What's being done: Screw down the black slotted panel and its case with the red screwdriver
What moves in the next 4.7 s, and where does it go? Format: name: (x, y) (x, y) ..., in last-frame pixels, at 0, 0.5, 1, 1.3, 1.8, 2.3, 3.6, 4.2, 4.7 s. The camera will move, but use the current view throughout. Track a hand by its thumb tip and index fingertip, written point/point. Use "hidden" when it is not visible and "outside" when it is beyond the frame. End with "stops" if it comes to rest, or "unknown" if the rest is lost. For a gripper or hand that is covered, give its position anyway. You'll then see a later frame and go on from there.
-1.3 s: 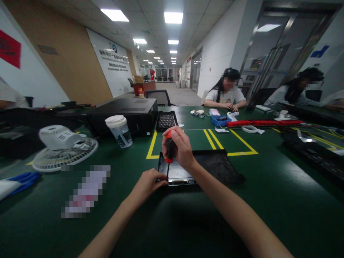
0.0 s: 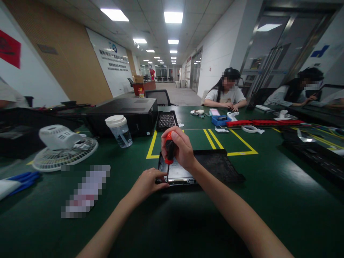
red and black screwdriver: (169, 155) (168, 156) (167, 156) (167, 157) (166, 157) (163, 157) (164, 159) (166, 158) (168, 157)
left hand: (167, 184)/(169, 176) (158, 171)/(159, 166) stops
right hand: (172, 133)/(165, 137) (170, 134)/(164, 139) (169, 135)/(162, 140) (168, 136)/(162, 140) (167, 137)/(161, 141) (161, 140)/(155, 140) (154, 145)/(160, 142) (154, 144)/(166, 140) (159, 141)/(164, 138)

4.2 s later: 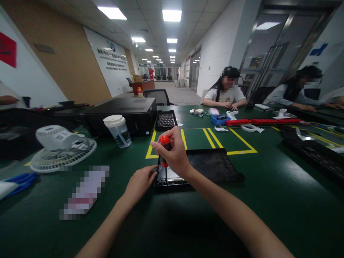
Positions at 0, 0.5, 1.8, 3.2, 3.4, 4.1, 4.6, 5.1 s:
right hand: (153, 144)/(164, 140) (157, 141)/(163, 137) (152, 147)/(148, 146) (148, 147)/(162, 147) (147, 147)/(161, 148) (150, 144)/(161, 137) (164, 136)/(152, 142) (165, 136)/(157, 141)

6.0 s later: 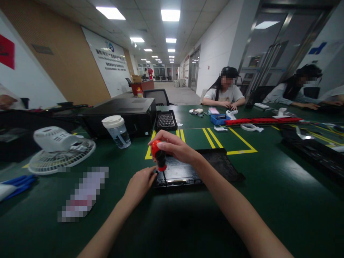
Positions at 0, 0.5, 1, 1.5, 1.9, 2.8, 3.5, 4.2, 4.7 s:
right hand: (158, 145)/(153, 145) (161, 144)/(158, 142) (162, 144)/(162, 143) (160, 145)/(164, 144) (158, 146)/(166, 145) (149, 147)/(164, 147) (148, 145)/(163, 148) (150, 143)/(165, 143) (154, 141)/(148, 143)

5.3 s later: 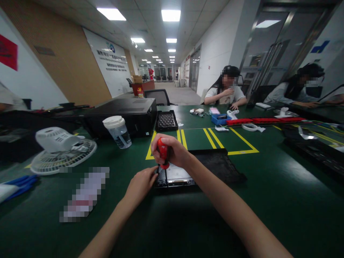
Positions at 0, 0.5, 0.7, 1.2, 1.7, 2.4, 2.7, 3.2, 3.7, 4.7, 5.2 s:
right hand: (161, 141)/(157, 149) (161, 141)/(152, 150) (160, 142)/(151, 151) (161, 143)/(153, 150) (160, 144)/(153, 149) (159, 144)/(155, 147) (159, 144)/(155, 146) (157, 146)/(159, 145) (153, 150)/(161, 147) (149, 147)/(167, 147) (149, 148)/(166, 148)

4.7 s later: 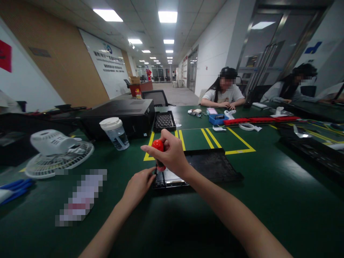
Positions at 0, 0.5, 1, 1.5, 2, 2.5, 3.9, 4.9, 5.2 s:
right hand: (145, 148)/(163, 148) (145, 149)/(161, 149) (143, 155)/(145, 152) (153, 144)/(147, 155) (151, 148)/(144, 157) (152, 149)/(147, 154) (146, 155)/(155, 153) (148, 152)/(161, 150) (149, 148)/(163, 148)

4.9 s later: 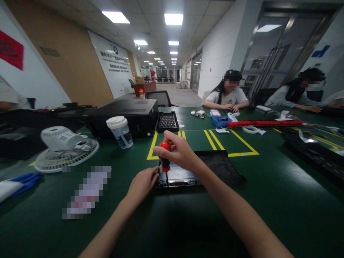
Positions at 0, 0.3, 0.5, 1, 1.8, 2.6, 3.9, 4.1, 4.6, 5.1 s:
right hand: (156, 151)/(167, 149) (156, 147)/(169, 147) (156, 147)/(171, 147) (156, 145)/(173, 147) (148, 150)/(168, 154) (152, 146)/(163, 151) (162, 143)/(152, 150) (161, 143)/(153, 150) (157, 147)/(151, 151) (155, 148)/(153, 150)

